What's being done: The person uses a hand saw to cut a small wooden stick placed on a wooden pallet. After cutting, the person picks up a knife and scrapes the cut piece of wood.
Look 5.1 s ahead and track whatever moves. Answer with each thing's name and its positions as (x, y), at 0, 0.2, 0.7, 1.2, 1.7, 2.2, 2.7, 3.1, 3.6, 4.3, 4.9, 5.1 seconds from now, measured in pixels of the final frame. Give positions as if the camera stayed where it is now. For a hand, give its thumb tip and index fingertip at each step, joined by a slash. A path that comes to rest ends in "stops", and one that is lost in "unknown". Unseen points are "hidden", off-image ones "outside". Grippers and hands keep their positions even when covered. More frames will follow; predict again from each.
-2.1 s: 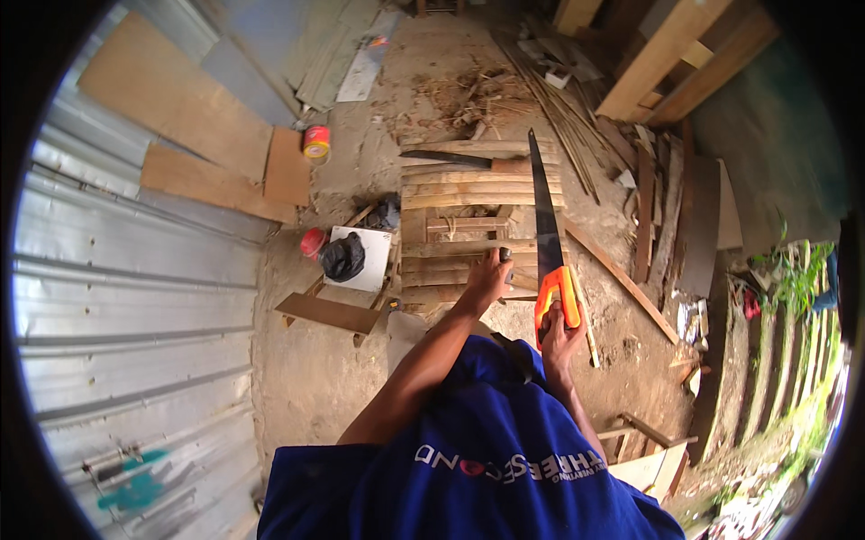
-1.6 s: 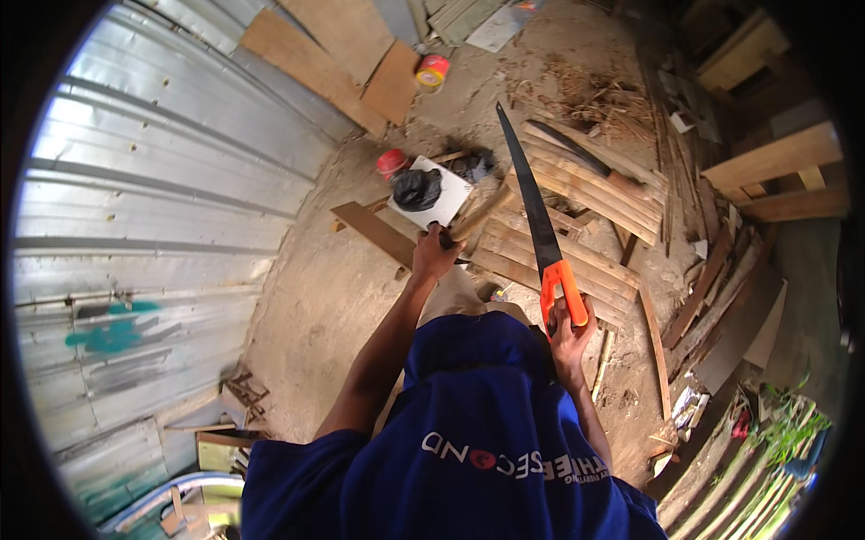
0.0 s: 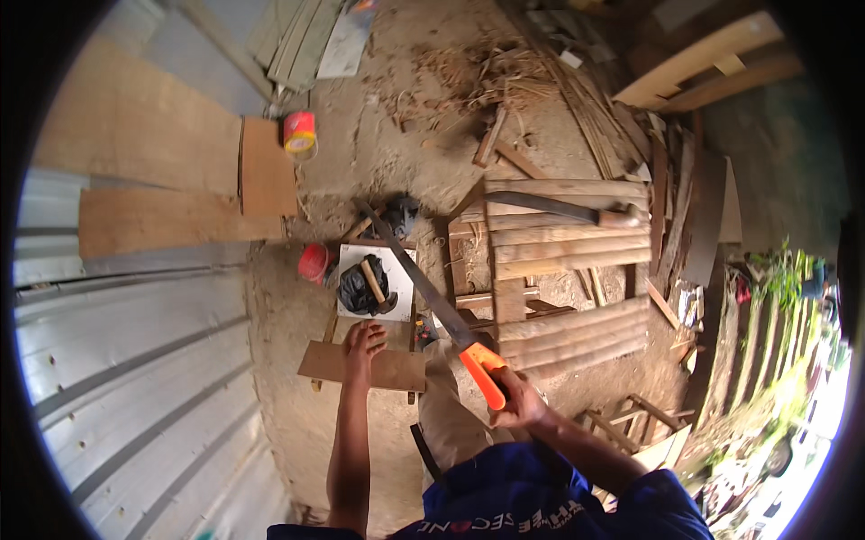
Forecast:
hand saw with orange handle: (443, 310) (519, 291) (561, 258) (569, 261) stops
long bamboo slat: (596, 286) (596, 286) (596, 286) (596, 286) (596, 286) (563, 303) (561, 305) (635, 252) (655, 256) (584, 230) (372, 294) (426, 379)
left hand: (371, 323)/(377, 320) (440, 326)/(447, 318) (540, 341)/(527, 329) (592, 336)/(588, 333) (659, 327)/(654, 328) (613, 296)/(609, 299) (591, 317)/(585, 321) (664, 314)/(657, 314) (671, 346)/(662, 337) (585, 425)/(584, 383) (703, 485)/(700, 440) unknown
right hand: (482, 423)/(483, 376) (530, 393)/(542, 359) (550, 339)/(560, 309) (641, 350)/(650, 341) (650, 346)/(649, 346) (600, 313)/(606, 303) (604, 305)/(604, 308) (694, 278)/(685, 281) (745, 293)/(736, 287) (709, 313)/(699, 306) (661, 373)/(647, 387) (628, 260)/(627, 248)

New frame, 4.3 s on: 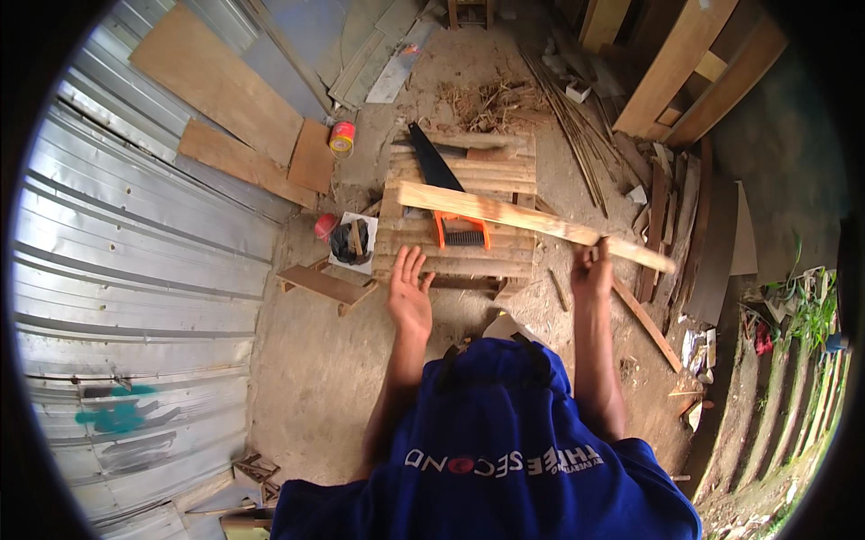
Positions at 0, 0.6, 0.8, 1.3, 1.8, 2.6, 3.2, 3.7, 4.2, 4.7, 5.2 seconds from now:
machete with wooden handle: (457, 151) (457, 151) (457, 151) (459, 162) (517, 135) (403, 102) (321, 197) (511, 84) (491, 158) (505, 164) (505, 164)
long bamboo slat: (538, 223) (331, 155) (315, 154) (382, 176) (403, 212) (363, 218) (359, 241) (323, 230) (350, 249) (370, 256) (384, 264)
left hand: (387, 265)/(406, 242) (296, 124)/(326, 129) (250, 87)/(282, 100) (379, 142)/(387, 166) (411, 186)/(412, 194) (379, 191)/(383, 209) (372, 208)/(376, 220) (338, 196)/(339, 227) (363, 213)/(364, 236) (377, 227)/(380, 251) (388, 223)/(396, 248)
right hand: (607, 240)/(595, 235) (474, 237)/(461, 251) (479, 172)/(478, 165) (480, 180)/(481, 163) (517, 180)/(528, 184) (407, 166)/(413, 178) (396, 196)/(397, 180) (533, 136)/(540, 142) (503, 194)/(521, 182) (461, 234)/(475, 212) (485, 219)/(480, 205)

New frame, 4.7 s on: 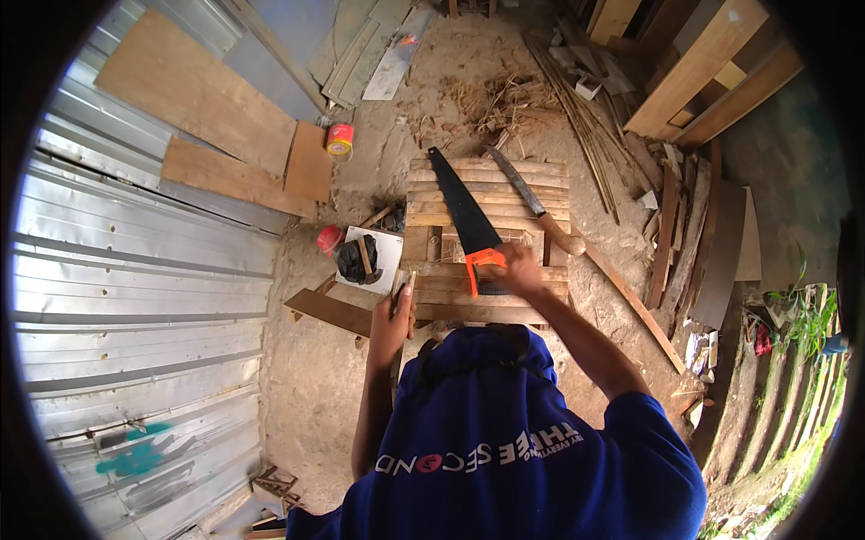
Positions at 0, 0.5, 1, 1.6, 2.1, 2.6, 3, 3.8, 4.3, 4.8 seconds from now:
hand saw with orange handle: (469, 220) (478, 203) (494, 175) stops
long bamboo slat: (401, 317) (420, 330) (422, 327) (449, 330) (429, 277) (324, 182) (505, 261) (521, 245) (525, 239) (526, 239)
left hand: (407, 287)/(412, 310) (422, 286)/(430, 310) (428, 286)/(435, 311) (447, 269)/(455, 292) (406, 167)/(426, 206) (156, 125)/(193, 111) (383, 235)/(387, 234) (404, 242)/(402, 236) (409, 233)/(404, 228) (406, 233)/(403, 224)
right hand: (489, 272)/(502, 246) (514, 257)/(509, 241) (556, 206)/(539, 194) (545, 233)/(553, 202) (490, 274)/(491, 246) (465, 267)/(462, 243) (564, 276)/(569, 257) (575, 252)/(589, 254) (578, 247)/(582, 244) (576, 248)/(580, 245)

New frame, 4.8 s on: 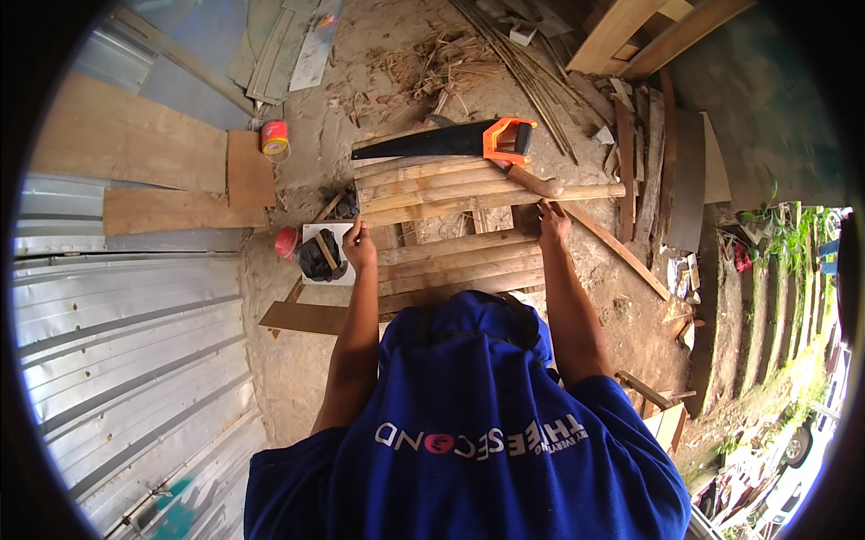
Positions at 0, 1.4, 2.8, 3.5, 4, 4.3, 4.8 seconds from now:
long bamboo slat: (489, 201) (491, 201) (486, 208) (493, 223) stops
left hand: (363, 222)/(357, 213) (359, 220)/(358, 216) (362, 227)/(358, 227) (363, 242)/(358, 242) (355, 244)/(361, 245) (368, 244)/(362, 242) (364, 245)/(359, 243)
right hand: (543, 200)/(546, 197) (539, 197)/(543, 200) (553, 203)/(551, 202) (547, 217)/(550, 216) (550, 214)/(550, 215) (546, 214)/(551, 217) (471, 246)/(482, 214)

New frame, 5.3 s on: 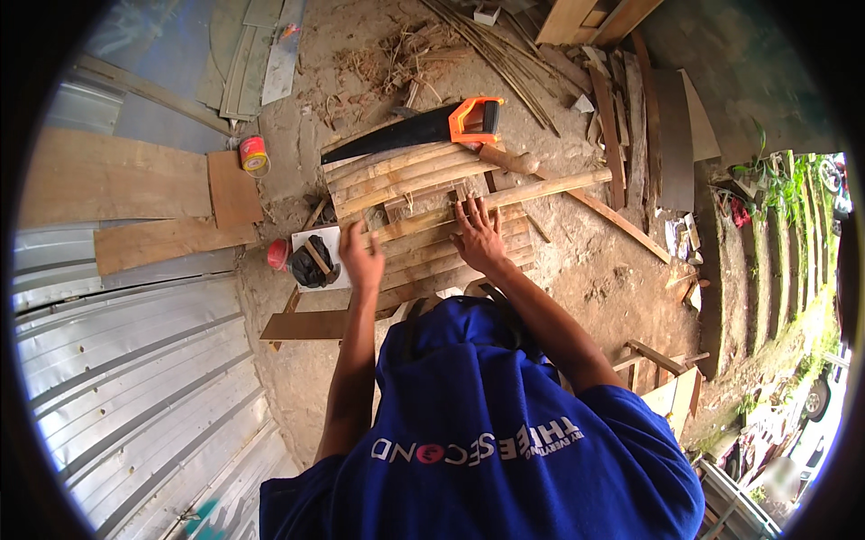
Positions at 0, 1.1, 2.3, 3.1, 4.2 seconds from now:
hand saw with orange handle: (415, 131) (415, 136) (484, 111) (552, 218) (557, 209)
left hand: (373, 235)/(364, 225) (442, 227)/(429, 213) (440, 231)/(430, 215) (487, 187)/(468, 200) (479, 186)/(469, 216)
right hand: (453, 236)/(459, 202) (476, 164)/(480, 132) (517, 188)/(522, 189) (572, 264)/(577, 265) (575, 255)/(580, 252)

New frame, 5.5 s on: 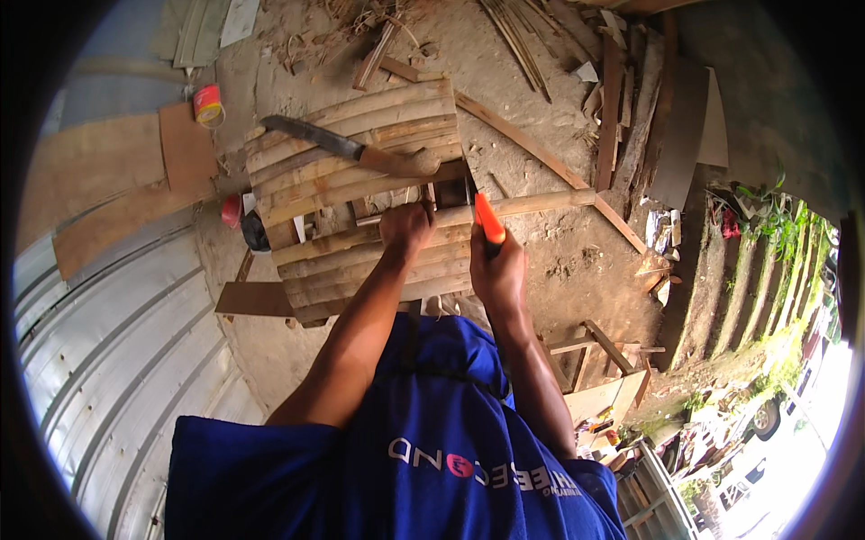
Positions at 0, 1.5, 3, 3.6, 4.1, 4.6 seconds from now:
hand saw with orange handle: (473, 196) (494, 303) (477, 227) (470, 178) (472, 228) (492, 302)
left hand: (429, 198)/(417, 225) (431, 197)/(421, 221) (427, 202)/(420, 220) (420, 188)/(404, 209) (422, 190)/(408, 213) (426, 194)/(414, 213)
right hand: (482, 247)/(490, 264) (497, 378)/(500, 386) (479, 309)/(480, 313) (471, 268)/(476, 277) (473, 316)/(477, 317) (495, 376)/(496, 380)

